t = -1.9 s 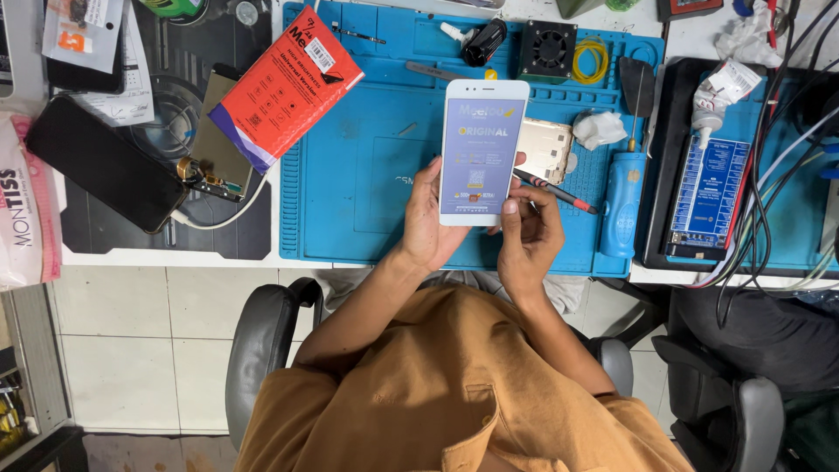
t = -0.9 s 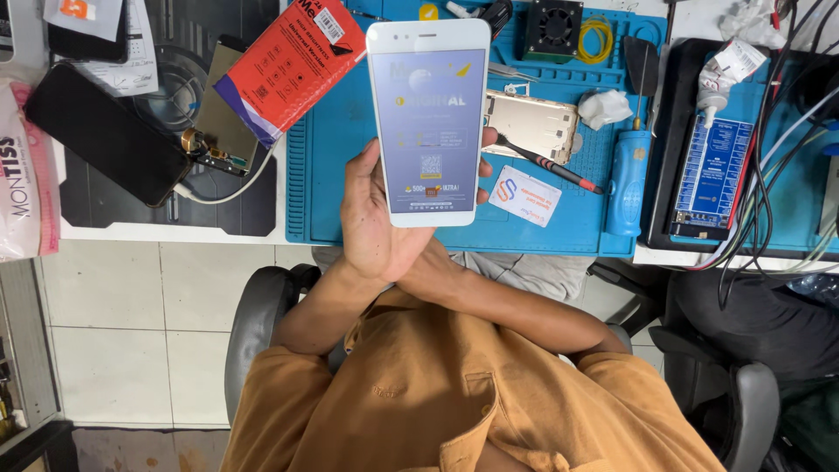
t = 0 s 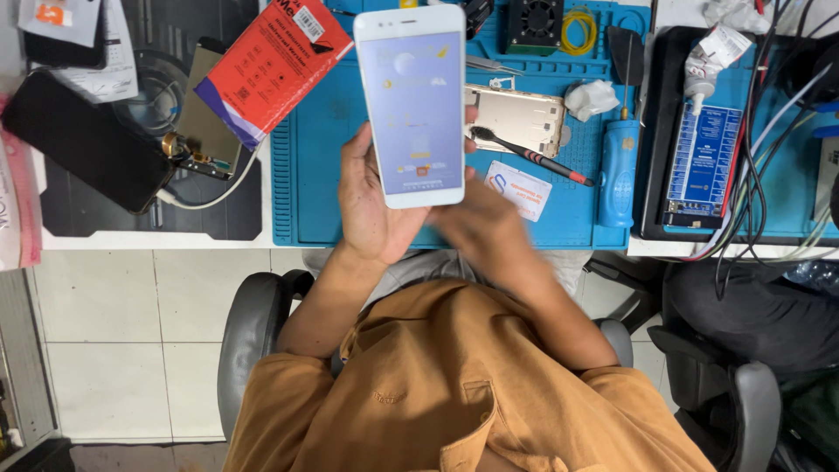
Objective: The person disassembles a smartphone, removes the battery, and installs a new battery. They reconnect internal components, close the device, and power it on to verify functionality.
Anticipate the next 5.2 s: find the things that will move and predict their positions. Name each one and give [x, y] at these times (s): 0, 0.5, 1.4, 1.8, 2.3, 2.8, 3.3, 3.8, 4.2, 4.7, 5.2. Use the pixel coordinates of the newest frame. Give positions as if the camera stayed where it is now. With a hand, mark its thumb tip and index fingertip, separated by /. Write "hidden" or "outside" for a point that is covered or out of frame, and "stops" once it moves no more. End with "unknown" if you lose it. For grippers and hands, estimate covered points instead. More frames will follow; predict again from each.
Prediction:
white smartphone: [416, 108] [420, 120] [425, 121] [426, 120] [428, 120] [423, 116] [390, 109] [338, 113] [325, 112] [325, 112] [413, 85]
left hand: [361, 123]/[438, 96] [379, 128]/[439, 105] [385, 129]/[443, 105] [385, 128]/[443, 104] [388, 127]/[445, 105] [385, 124]/[442, 101] [353, 124]/[404, 89] [305, 136]/[347, 92] [291, 135]/[334, 91] [291, 134]/[333, 90] [373, 97]/[432, 66]
right hand: [445, 225]/[443, 217] [511, 80]/[519, 78] [507, 89]/[517, 88] [507, 94]/[516, 87] [523, 77]/[530, 80] [625, 64]/[616, 63] [655, 157]/[660, 152] [632, 174]/[651, 166] [462, 105]/[473, 80] [407, 108]/[397, 99] [529, 78]/[531, 56]

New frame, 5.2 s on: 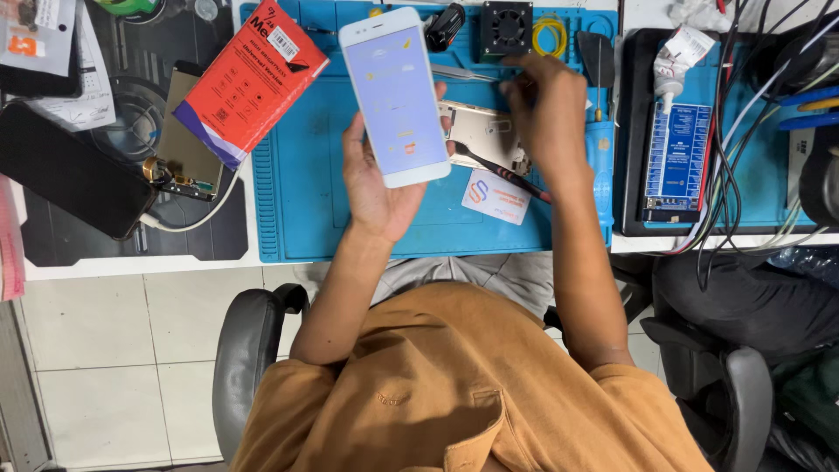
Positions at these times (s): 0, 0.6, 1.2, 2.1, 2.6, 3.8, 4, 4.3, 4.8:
white smartphone: [396, 98] [410, 96] [411, 104] [407, 109] stops
metal tweezers: [464, 75] [462, 103] [460, 107] [365, 108] [366, 113] [357, 115] stops
left hand: [358, 111]/[413, 79] [372, 109]/[425, 81] [371, 115]/[427, 101] [367, 119]/[420, 105] [368, 122]/[425, 108] [371, 127]/[431, 110] stops
right hand: [508, 87]/[508, 67] [485, 115]/[483, 107] [494, 130]/[497, 104] [530, 97]/[532, 84] [499, 133]/[510, 133] [522, 94]/[528, 109] [529, 93]/[530, 93] [518, 106]/[529, 112] [499, 136]/[492, 126]

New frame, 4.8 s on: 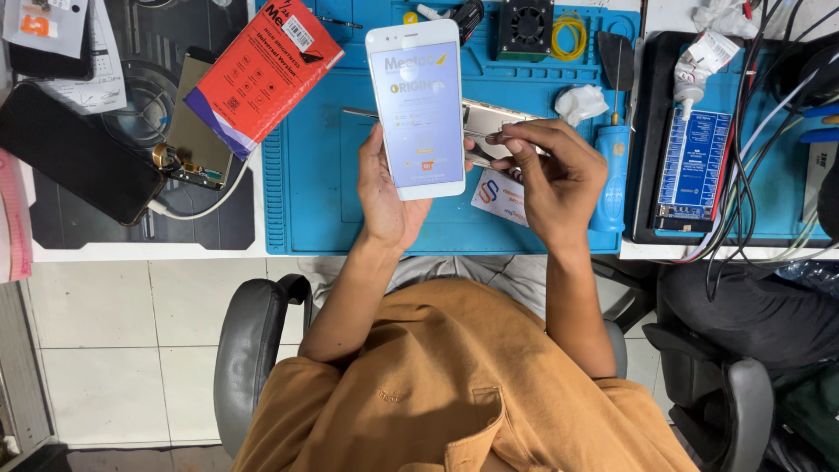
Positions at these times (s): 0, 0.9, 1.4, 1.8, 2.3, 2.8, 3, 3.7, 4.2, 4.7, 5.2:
white smartphone: [418, 110] [434, 116] [441, 119] [426, 118] [403, 117] [448, 132] stops
metal tweezers: [363, 113] [375, 118] [383, 119] [489, 90] [479, 81] [504, 85] stops
left hand: [373, 124]/[441, 108] [388, 125]/[454, 116] [393, 123]/[460, 118] [379, 123]/[440, 111] [360, 124]/[418, 106] [403, 133]/[468, 118] [405, 130]/[471, 115] [411, 136]/[471, 121] stops
right hand: [511, 138]/[504, 127] [486, 148]/[484, 132] [489, 147]/[491, 131] [527, 96]/[528, 86] [530, 78]/[526, 74] [529, 87]/[529, 82] [527, 87]/[527, 82] [523, 90]/[527, 74] [521, 90]/[527, 67] [516, 92]/[527, 67] [513, 94]/[525, 70]

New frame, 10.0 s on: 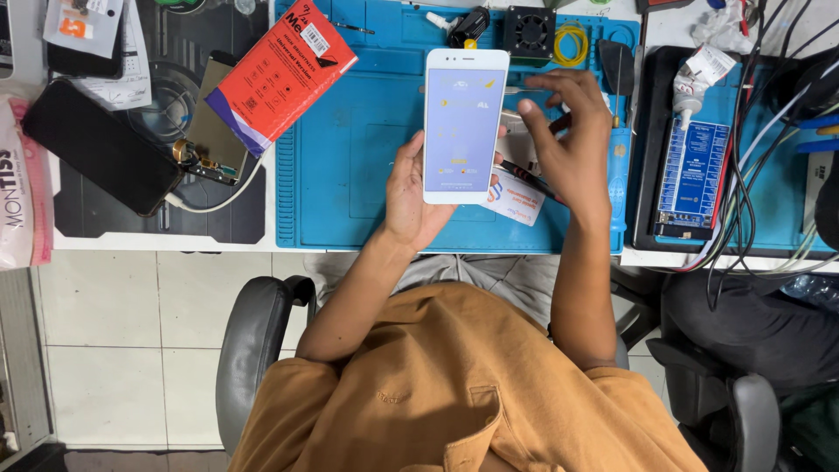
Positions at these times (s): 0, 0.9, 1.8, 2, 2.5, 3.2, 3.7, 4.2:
left hand: [419, 130]/[481, 115] [409, 131]/[466, 126] [411, 132]/[465, 125] [413, 129]/[466, 128] [409, 132]/[458, 124] [412, 129]/[462, 120] [411, 128]/[458, 115] [415, 127]/[469, 116]
right hand: [521, 105]/[528, 85] [532, 153]/[495, 100] [503, 137]/[495, 103] [501, 138]/[492, 108] [491, 138]/[486, 133] [495, 139]/[482, 135] [493, 136]/[489, 117] [499, 134]/[496, 117]

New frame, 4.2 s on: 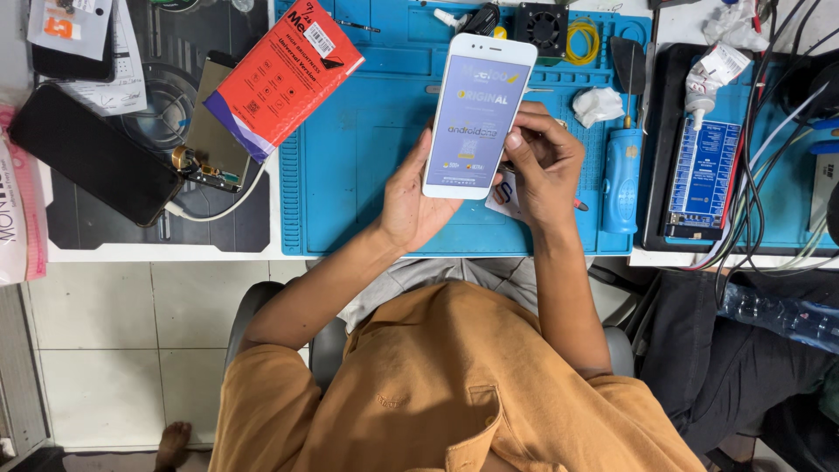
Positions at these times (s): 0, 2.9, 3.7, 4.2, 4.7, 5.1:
white smartphone: [476, 118] [453, 131] [453, 130] [462, 124] [467, 107] [468, 103]
left hand: [423, 129]/[477, 117] [408, 142]/[463, 135] [407, 141]/[464, 135] [409, 137]/[467, 129] [418, 121]/[481, 109] [417, 121]/[478, 106]
right hand: [508, 135]/[506, 118] outside outside outside [544, 139]/[561, 91] [515, 160]/[517, 107]

